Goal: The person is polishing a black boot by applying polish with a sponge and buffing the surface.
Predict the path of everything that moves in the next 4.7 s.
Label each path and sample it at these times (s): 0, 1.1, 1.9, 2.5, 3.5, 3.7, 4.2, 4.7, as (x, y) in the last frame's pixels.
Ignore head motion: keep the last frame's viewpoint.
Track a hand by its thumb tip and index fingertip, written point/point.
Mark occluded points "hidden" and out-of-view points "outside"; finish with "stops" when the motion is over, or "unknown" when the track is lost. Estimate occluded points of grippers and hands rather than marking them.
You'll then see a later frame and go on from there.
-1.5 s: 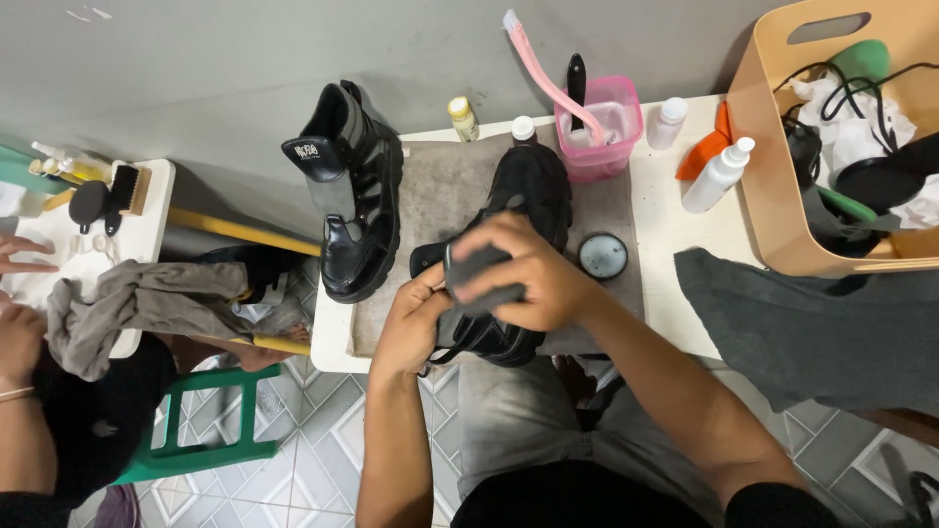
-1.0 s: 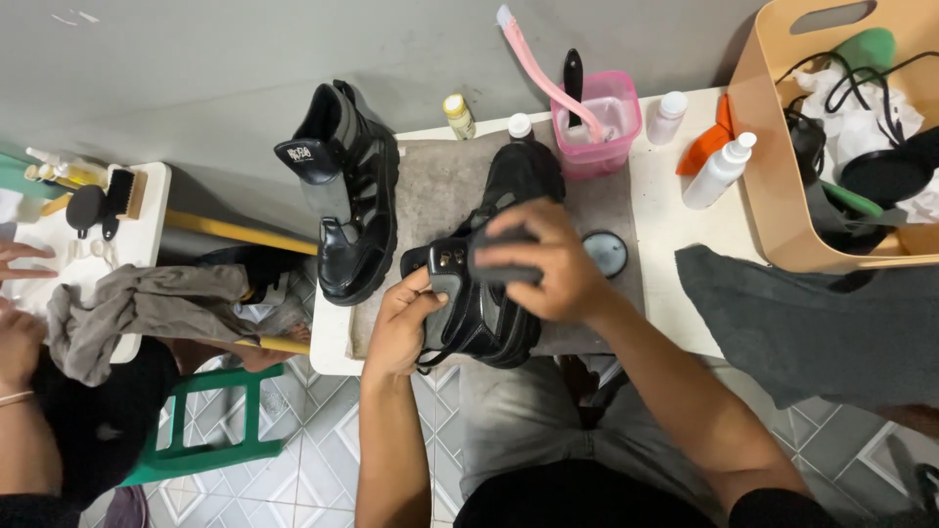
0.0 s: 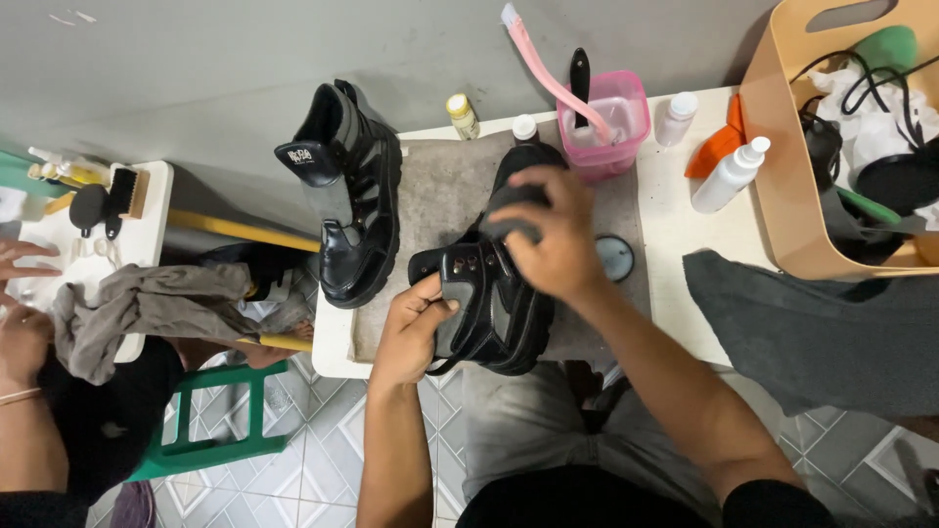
black and grey boot: (499, 267) (496, 263) (496, 262) (495, 263) (499, 260) (500, 261) (508, 268) (480, 307)
round dark grey sponge: (514, 214) (509, 255) (533, 273) (512, 267) (586, 260) (629, 268) (628, 278) (662, 298)
left hand: (455, 305)/(467, 270) (440, 300)/(452, 269) (444, 299)/(456, 270) (444, 299)/(456, 269) (440, 298)/(451, 267) (437, 297)/(448, 268) (475, 306)/(476, 291) (423, 324)/(411, 328)
right hand: (517, 240)/(486, 226) (509, 272)/(483, 264) (530, 287)/(506, 272) (508, 281)/(491, 279) (582, 282)/(565, 248) (625, 295)/(609, 255) (639, 288)/(617, 272) (638, 309)/(633, 270)

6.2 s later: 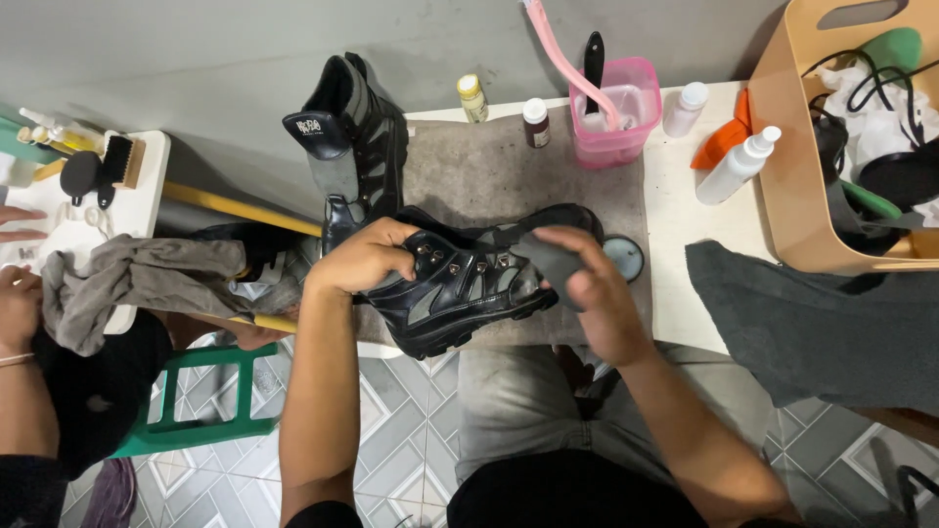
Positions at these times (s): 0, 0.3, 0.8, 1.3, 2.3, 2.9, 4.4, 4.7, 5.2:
round dark grey sponge: (549, 264) (512, 264) (497, 276) (500, 269) (519, 254) (511, 266) (544, 278) (620, 245) (628, 270)
right hand: (576, 280)/(537, 235) (501, 291)/(488, 257) (485, 306)/(473, 282) (486, 299)/(478, 280) (507, 279)/(498, 253) (499, 296)/(496, 287) (530, 300)/(524, 286) (603, 257)/(596, 243) (621, 290)/(616, 269)

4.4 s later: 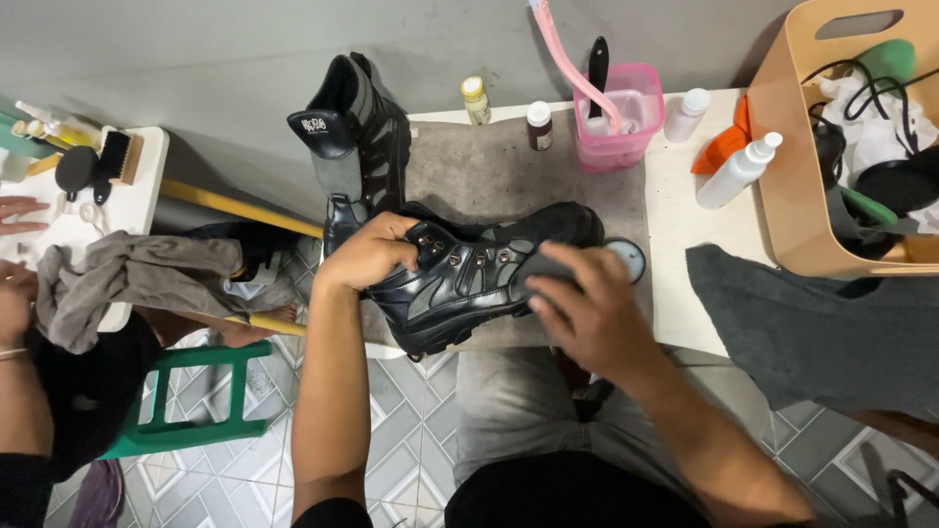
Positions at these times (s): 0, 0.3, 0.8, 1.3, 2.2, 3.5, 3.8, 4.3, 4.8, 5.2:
round dark grey sponge: (547, 279) (623, 247) (629, 272) (661, 262) (552, 277) (532, 267) (534, 259) (610, 242) (608, 250) (603, 240)
right hand: (533, 300)/(528, 286) (606, 258)/(599, 245) (622, 292)/(616, 271) (639, 280)/(640, 243) (552, 295)/(532, 270) (526, 288)/(510, 261) (531, 279)/(514, 250) (589, 263)/(584, 230) (589, 273)/(584, 243) (580, 261)/(574, 231)

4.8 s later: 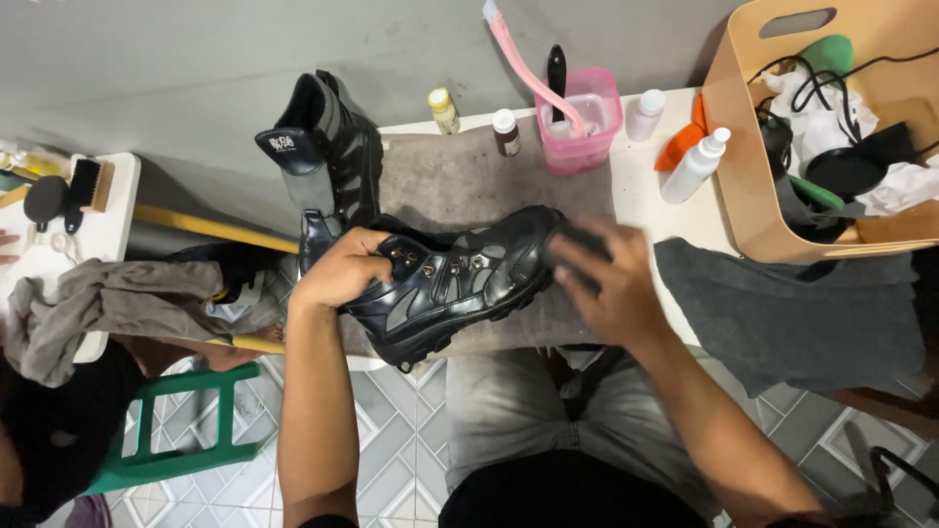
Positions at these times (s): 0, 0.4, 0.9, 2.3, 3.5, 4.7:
black and grey boot: (448, 285) (448, 284) (452, 283) (451, 282) (462, 295) (468, 303)
round dark grey sponge: (577, 249) (572, 241) (609, 223) (616, 267) (653, 261) (519, 285)
left hand: (389, 280)/(401, 271) (391, 281)/(403, 271) (392, 282)/(403, 272) (392, 283)/(403, 274) (403, 305)/(424, 292) (483, 370)/(481, 322)
right hand: (560, 273)/(553, 244) (552, 262)/(543, 233) (590, 230)/(590, 203) (607, 292)/(594, 272) (693, 246)/(639, 244) (524, 298)/(502, 272)

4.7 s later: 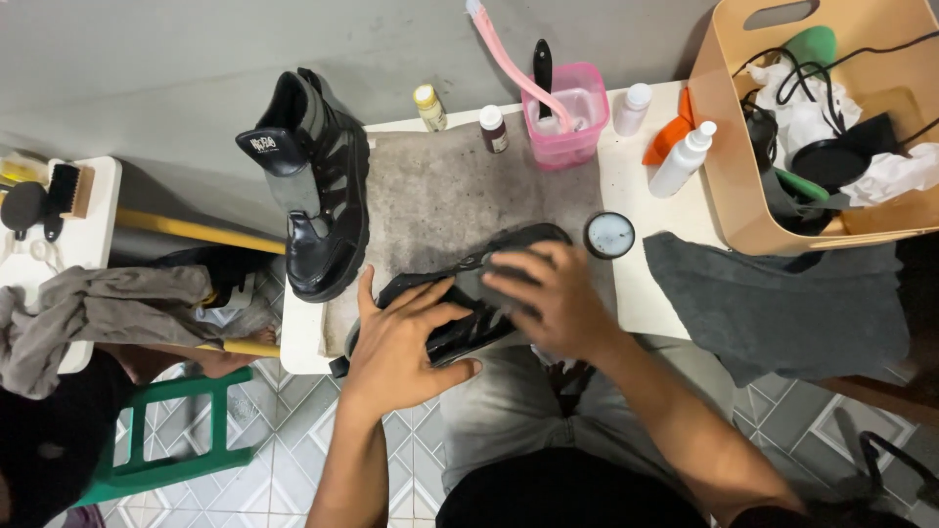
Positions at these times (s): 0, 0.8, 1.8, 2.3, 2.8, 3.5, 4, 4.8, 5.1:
round dark grey sponge: (506, 282) (547, 255) (579, 260) (567, 226) (534, 220) (577, 239) (574, 283) (596, 276) (624, 297)
left hand: (472, 368)/(469, 320) (468, 365)/(470, 318) (467, 364)/(469, 318) (467, 366)/(468, 321) (469, 365)/(469, 320) (466, 358)/(469, 316) (460, 336)/(463, 311) stops
right hand: (512, 294)/(490, 268) (533, 289)/(515, 260) (558, 291)/(542, 261) (541, 265)/(530, 237) (522, 251)/(505, 241) (562, 282)/(539, 254) (551, 316)/(546, 279) (573, 303)/(563, 270) (610, 313)/(596, 286)

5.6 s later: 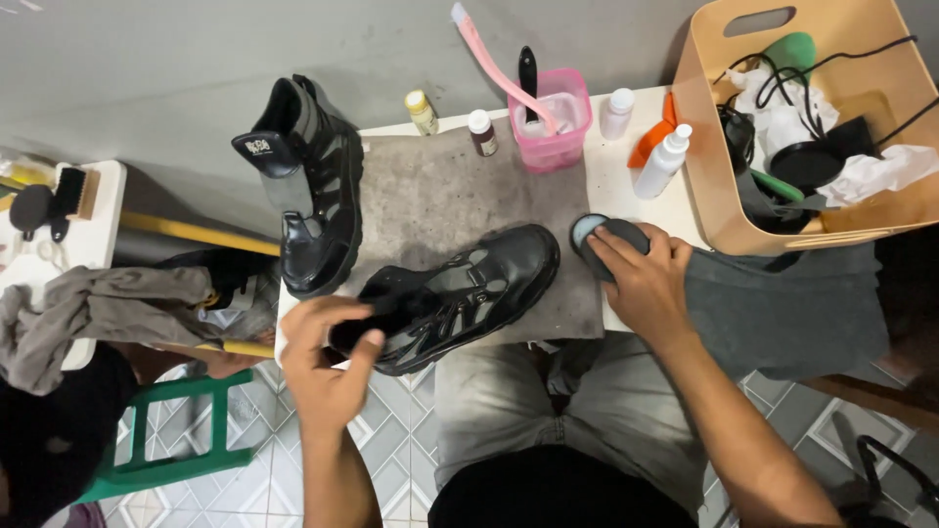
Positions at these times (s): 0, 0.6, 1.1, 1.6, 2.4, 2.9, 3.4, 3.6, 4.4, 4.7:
black and grey boot: (448, 299) (450, 301) (442, 286) (425, 247) (435, 247) (421, 143) (392, 190) (386, 187) (388, 182) (418, 205)
round dark grey sponge: (613, 246) (617, 246) (638, 242) stops
left hand: (382, 332)/(370, 314) (396, 343)/(386, 324) (374, 302)/(365, 304) (418, 299)/(393, 291) (408, 242)/(390, 252) (379, 126)/(371, 94) (240, 139)/(319, 140) (366, 176)/(347, 114) (367, 164)/(329, 107) (356, 174)/(355, 146)
right hand: (607, 269)/(592, 241) (607, 266)/(593, 240) (616, 257)/(611, 230) (616, 255)/(613, 230) (615, 253)/(613, 226) stops

